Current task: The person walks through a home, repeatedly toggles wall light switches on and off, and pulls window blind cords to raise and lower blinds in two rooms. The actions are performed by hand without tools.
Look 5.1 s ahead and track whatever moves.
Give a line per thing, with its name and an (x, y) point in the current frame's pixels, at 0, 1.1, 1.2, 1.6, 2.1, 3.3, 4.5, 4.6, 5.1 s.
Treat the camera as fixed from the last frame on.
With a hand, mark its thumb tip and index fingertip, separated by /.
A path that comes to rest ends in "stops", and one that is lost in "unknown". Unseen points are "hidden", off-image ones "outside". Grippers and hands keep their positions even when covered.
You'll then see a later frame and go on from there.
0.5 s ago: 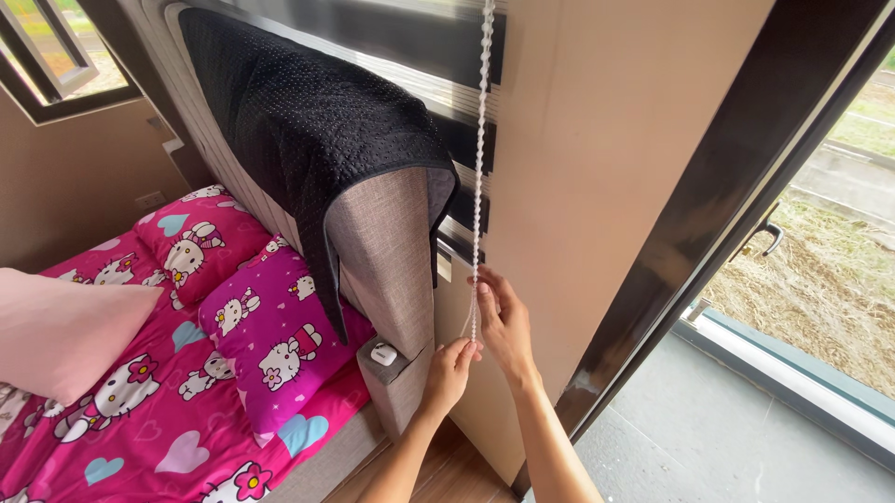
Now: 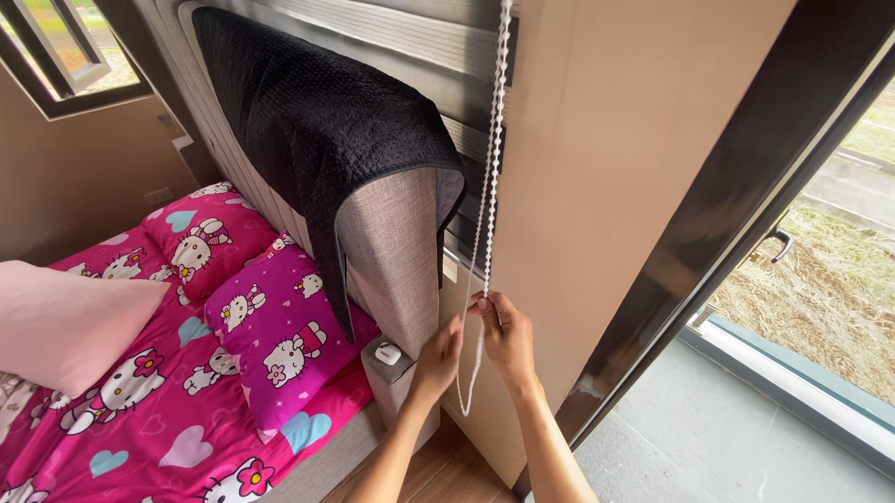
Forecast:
white beaded blind cord: (491, 210) (493, 200) (493, 200) (493, 214) (499, 201) (490, 204) (488, 172) (488, 172) hidden
left hand: (457, 330)/(459, 315) (485, 340)/(485, 346) (484, 349)/(484, 354) (465, 347)/(466, 331) (495, 293)/(499, 290) (481, 344)/(484, 349) (358, 349)/(357, 333) (296, 369)/(296, 350) outside
right hand: (483, 300)/(478, 296) (495, 287)/(490, 271) (491, 285)/(489, 271) (486, 306)/(481, 305) (487, 330)/(485, 326) (486, 291)/(487, 287) (414, 322)/(420, 305) (362, 337)/(366, 320) outside

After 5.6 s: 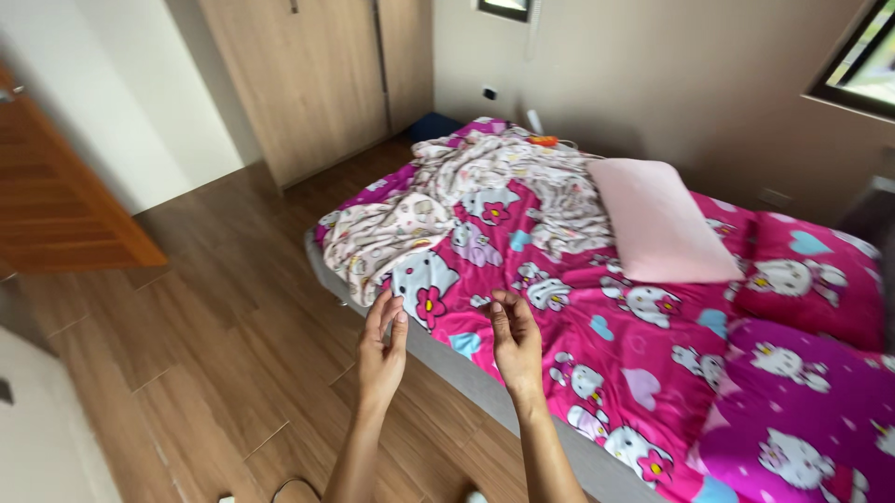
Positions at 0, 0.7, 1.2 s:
left hand: (403, 315)/(389, 292) (312, 187)/(291, 179) (235, 140)/(218, 137)
right hand: (494, 308)/(491, 295) (364, 162)/(359, 158) (281, 122)/(279, 122)

